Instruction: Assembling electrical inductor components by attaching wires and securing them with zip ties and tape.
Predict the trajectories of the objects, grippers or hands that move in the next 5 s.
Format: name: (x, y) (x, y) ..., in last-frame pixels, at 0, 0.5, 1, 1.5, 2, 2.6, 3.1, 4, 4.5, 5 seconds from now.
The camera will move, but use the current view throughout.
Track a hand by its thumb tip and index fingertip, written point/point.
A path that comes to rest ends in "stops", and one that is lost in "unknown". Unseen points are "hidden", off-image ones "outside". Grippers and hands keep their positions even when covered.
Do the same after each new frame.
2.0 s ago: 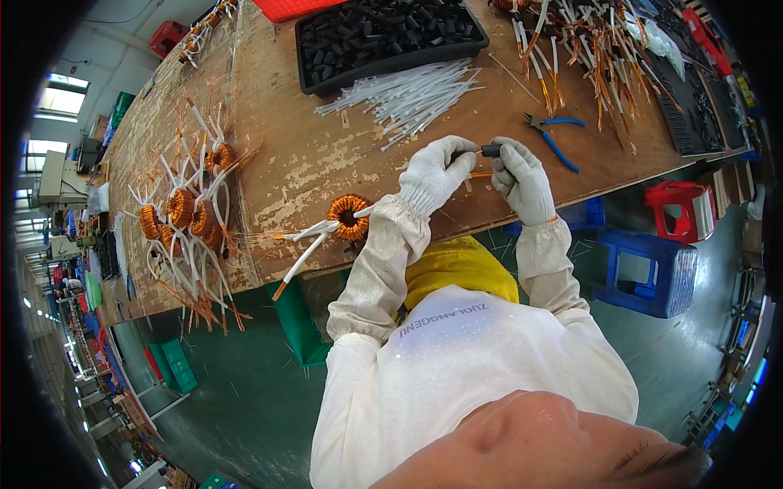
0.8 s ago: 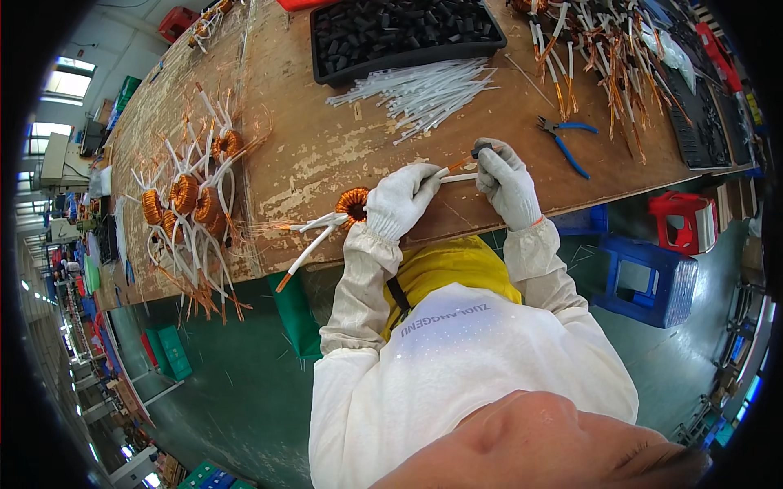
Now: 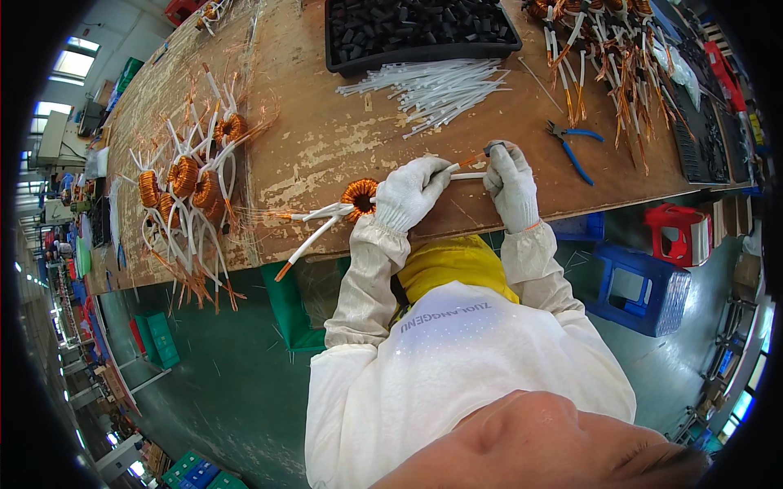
short black sleeve: (492, 148) (491, 154) (464, 161) (462, 162) (432, 174) stops
left hand: (449, 174)/(446, 167) (447, 177)/(445, 166) (443, 175)/(441, 164) (422, 187)/(416, 181) (420, 187)/(414, 182) (464, 206)/(470, 194) (486, 177)/(485, 174) (516, 183)/(521, 174) (524, 189)/(534, 173) (468, 168)/(462, 153)
right hand: (495, 147)/(494, 146) (487, 152)/(487, 149) (465, 162)/(464, 156) (470, 156)/(465, 156) (438, 172)/(437, 173) (510, 173)/(497, 163) (551, 199)/(538, 187) (486, 186)/(487, 180) (471, 191)/(469, 180) (483, 172)/(468, 175)

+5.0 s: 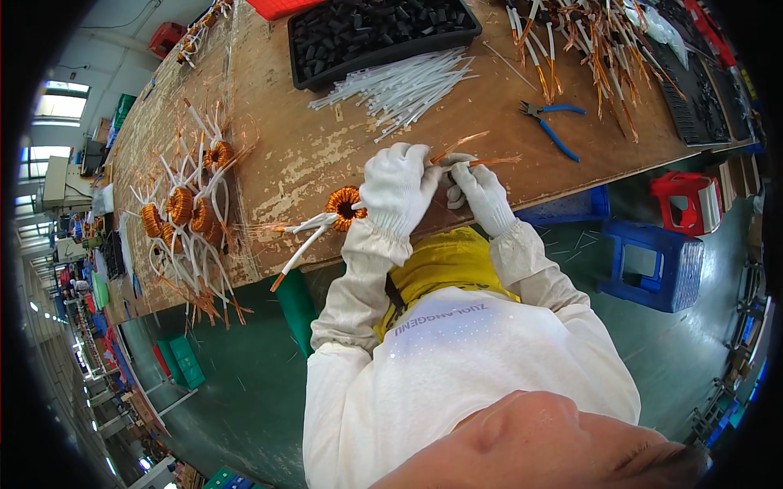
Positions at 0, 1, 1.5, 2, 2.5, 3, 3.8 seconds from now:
left hand: (438, 164)/(429, 150) (438, 112)/(442, 109) (498, 172)/(496, 163) (547, 211)/(553, 198) (470, 169)/(472, 151) (496, 172)/(494, 165) (496, 172)/(495, 167)
right hand: (458, 165)/(446, 170) (452, 169)/(442, 170) (447, 188)/(449, 173) (501, 189)/(512, 177) (496, 161)/(483, 164) (545, 164)/(538, 152) (532, 178)/(530, 161)

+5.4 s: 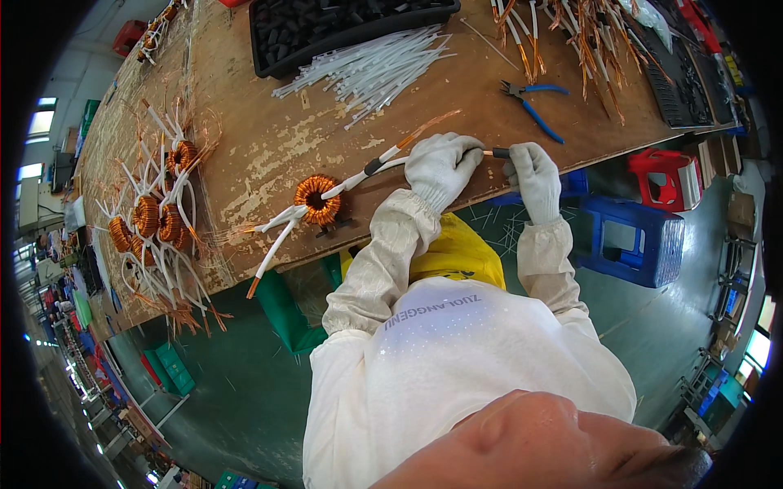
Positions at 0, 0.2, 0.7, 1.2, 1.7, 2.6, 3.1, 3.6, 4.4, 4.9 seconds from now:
short black sleeve: (500, 153) (502, 152) (499, 150) (484, 152) (476, 150) (448, 152) (433, 156) (425, 159) (408, 164) (408, 164)
right hand: (507, 149)/(511, 151) (502, 161)/(516, 135) (502, 158)/(504, 143) (490, 158)/(491, 143) (487, 153)/(482, 132) (458, 159)/(457, 142) (458, 157)/(457, 144) (453, 154)/(458, 147) (483, 122)/(488, 104) (486, 130)/(489, 110)

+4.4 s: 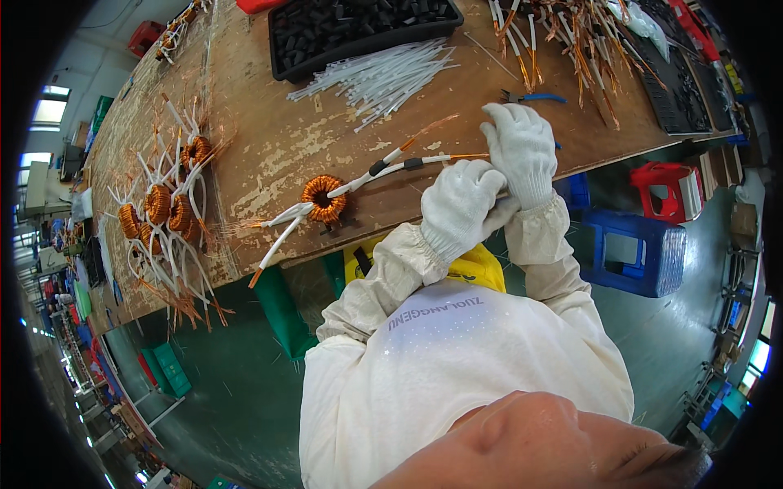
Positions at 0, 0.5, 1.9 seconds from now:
left hand: (508, 200)/(499, 187) (491, 170)/(487, 160) (487, 160)/(490, 142)
right hand: (483, 126)/(488, 108) (487, 132)/(489, 113) (497, 168)/(497, 134)

